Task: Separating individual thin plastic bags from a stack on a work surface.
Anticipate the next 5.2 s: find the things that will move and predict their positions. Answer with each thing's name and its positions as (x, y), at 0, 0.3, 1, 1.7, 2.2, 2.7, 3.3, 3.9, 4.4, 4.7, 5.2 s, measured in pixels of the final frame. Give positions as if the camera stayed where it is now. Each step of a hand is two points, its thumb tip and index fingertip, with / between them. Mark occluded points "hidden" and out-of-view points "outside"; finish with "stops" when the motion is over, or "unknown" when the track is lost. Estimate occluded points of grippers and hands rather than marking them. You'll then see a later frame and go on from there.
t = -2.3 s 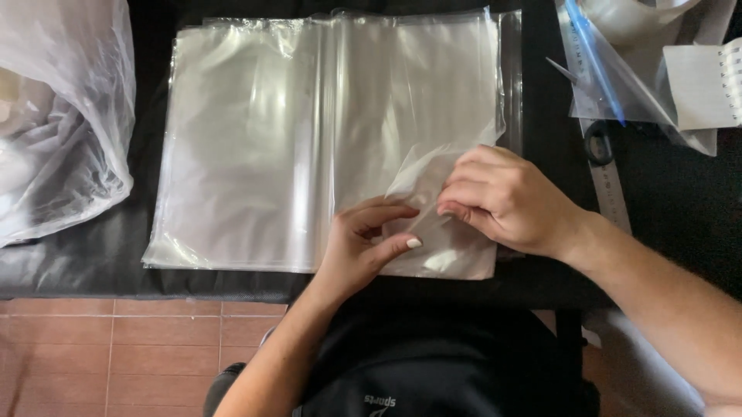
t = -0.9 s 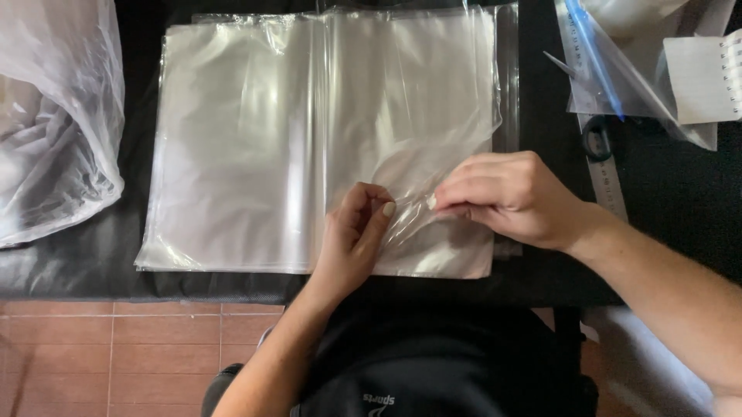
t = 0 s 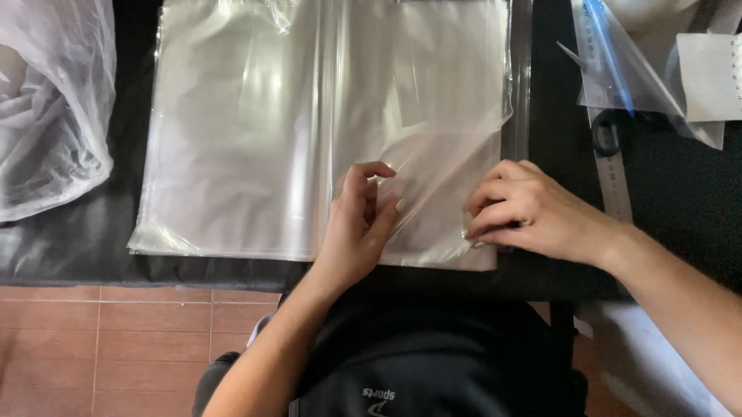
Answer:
bunch of clear plastic bags: (374, 137) (376, 138) (374, 138) (380, 139) (386, 139) stops
left hand: (393, 205)/(390, 178) (386, 202)/(369, 199) (412, 207)/(411, 201) (468, 274)/(465, 268) (456, 264)/(461, 245) (431, 227)/(428, 221) (479, 271)/(481, 255) (443, 232)/(442, 227) (430, 195)/(407, 204) (478, 282)/(482, 263) (457, 242)/(467, 238)
right hand: (477, 246)/(470, 239) (451, 212)/(445, 204) (414, 183)/(438, 189) (438, 199)/(433, 191) (443, 205)/(436, 196) (443, 196)/(444, 196) (441, 186)/(439, 181) stops

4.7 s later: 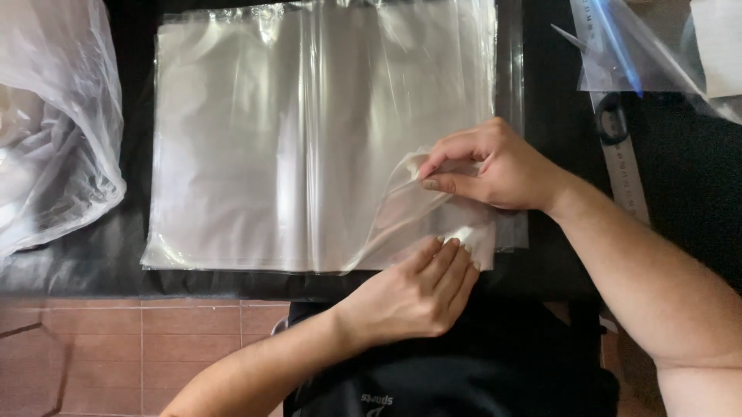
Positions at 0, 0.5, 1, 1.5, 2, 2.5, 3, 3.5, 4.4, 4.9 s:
left hand: (469, 285)/(474, 265) (443, 245)/(455, 241) (432, 225)/(429, 217) (463, 256)/(468, 249) (442, 266)/(457, 247) (404, 200)/(402, 189) (454, 279)/(464, 258) (437, 237)/(424, 239) (413, 219)/(382, 155) (398, 223)/(399, 200)
right hand: (421, 187)/(422, 183) (426, 188)/(423, 186) (428, 186)/(425, 185) (422, 188)/(421, 183) (426, 192)/(419, 182) (434, 182)/(416, 180) (427, 196)/(419, 186) (429, 194)/(421, 188) (433, 187)/(425, 172) (423, 207)/(411, 174)

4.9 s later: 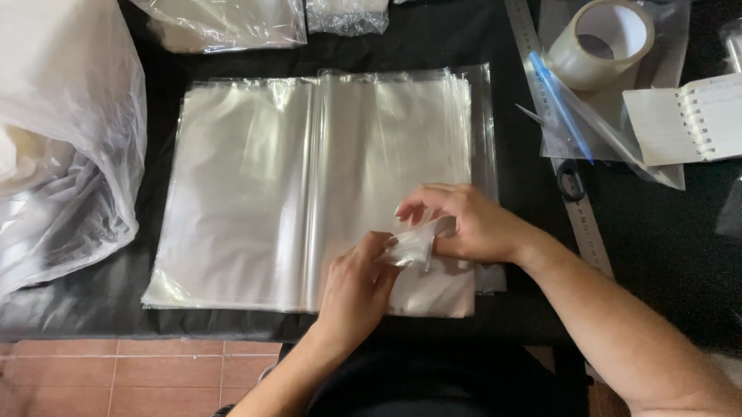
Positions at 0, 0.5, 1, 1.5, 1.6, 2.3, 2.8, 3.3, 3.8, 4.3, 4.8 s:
left hand: (389, 267)/(390, 245) (395, 255)/(388, 239) (395, 303)/(360, 222) (373, 300)/(333, 227) (371, 300)/(322, 226) (398, 276)/(387, 271) (438, 309)/(430, 315) (420, 307)/(436, 286) (406, 260)/(412, 257) (408, 251)/(406, 247) (400, 226)/(386, 230)
right hand: (412, 252)/(401, 222) (404, 240)/(402, 238) (414, 238)/(403, 237) (419, 242)/(415, 244) (421, 243)/(415, 243) (419, 241)/(417, 238) (409, 232)/(403, 232) (408, 240)/(402, 237) (405, 237)/(405, 238) (408, 235)/(404, 235) (411, 248)/(414, 242)

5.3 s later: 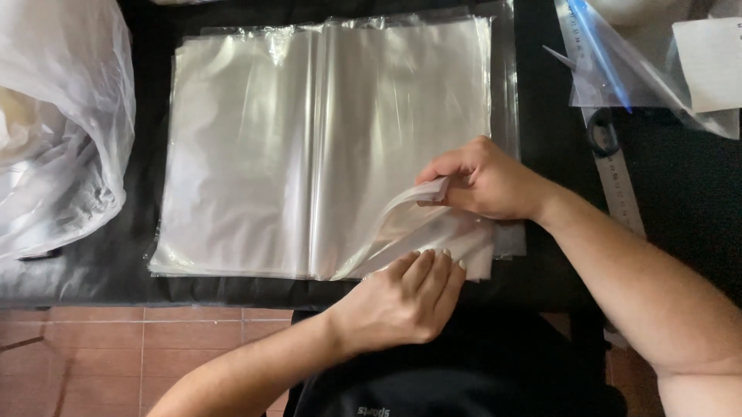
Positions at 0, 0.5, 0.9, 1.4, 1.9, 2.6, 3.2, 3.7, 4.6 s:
left hand: (454, 278)/(457, 264) (411, 225)/(409, 225) (458, 267)/(450, 264) (440, 273)/(457, 255) (423, 238)/(434, 227) (411, 217)/(418, 207) (419, 189)/(423, 189) (455, 280)/(460, 265) (404, 198)/(394, 209)

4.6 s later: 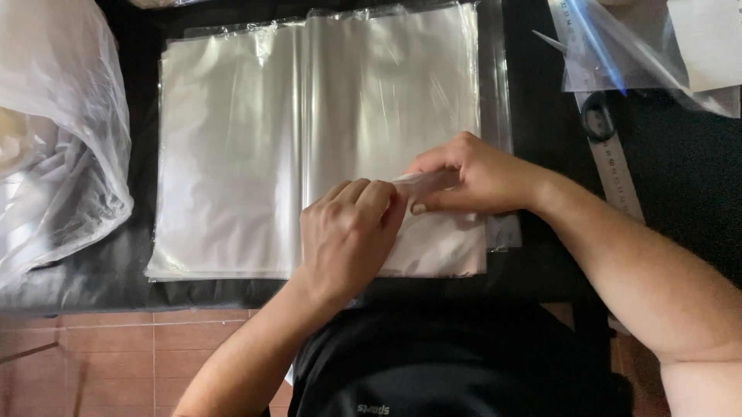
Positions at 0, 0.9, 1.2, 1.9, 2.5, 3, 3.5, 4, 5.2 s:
left hand: (393, 193)/(384, 204) (434, 242)/(433, 238) (401, 202)/(406, 196) (427, 266)/(439, 247) (402, 199)/(399, 202) (453, 272)/(464, 257) (419, 219)/(417, 217) (405, 196)/(412, 192) (418, 225)/(428, 218)
right hand: (411, 209)/(409, 200) (414, 199)/(405, 191) (409, 210)/(404, 196) (422, 202)/(402, 182) (414, 215)/(408, 199) (416, 205)/(400, 190) (425, 194)/(405, 194) (428, 212)/(407, 199) (421, 198)/(406, 193)

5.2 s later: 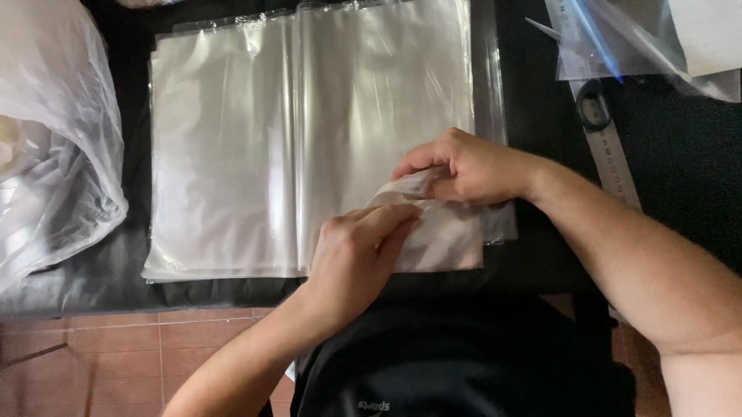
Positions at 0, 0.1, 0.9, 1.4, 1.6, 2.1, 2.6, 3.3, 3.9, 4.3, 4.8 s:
left hand: (409, 220)/(418, 214) (404, 210)/(414, 201) (434, 256)/(440, 236) (404, 211)/(414, 202) (398, 193)/(403, 187) (458, 278)/(459, 255) (412, 205)/(417, 198) (393, 176)/(400, 161) (407, 181)/(406, 158) (385, 238)/(345, 181) (391, 249)/(390, 215)
right hand: (412, 193)/(397, 188) (405, 192)/(392, 190) (423, 195)/(392, 183) (414, 188)/(396, 188) (415, 218)/(397, 192) (413, 193)/(390, 183) (399, 177)/(395, 197) (408, 211)/(405, 196) (410, 193)/(402, 194) (416, 191)/(404, 190) (420, 207)/(405, 202)

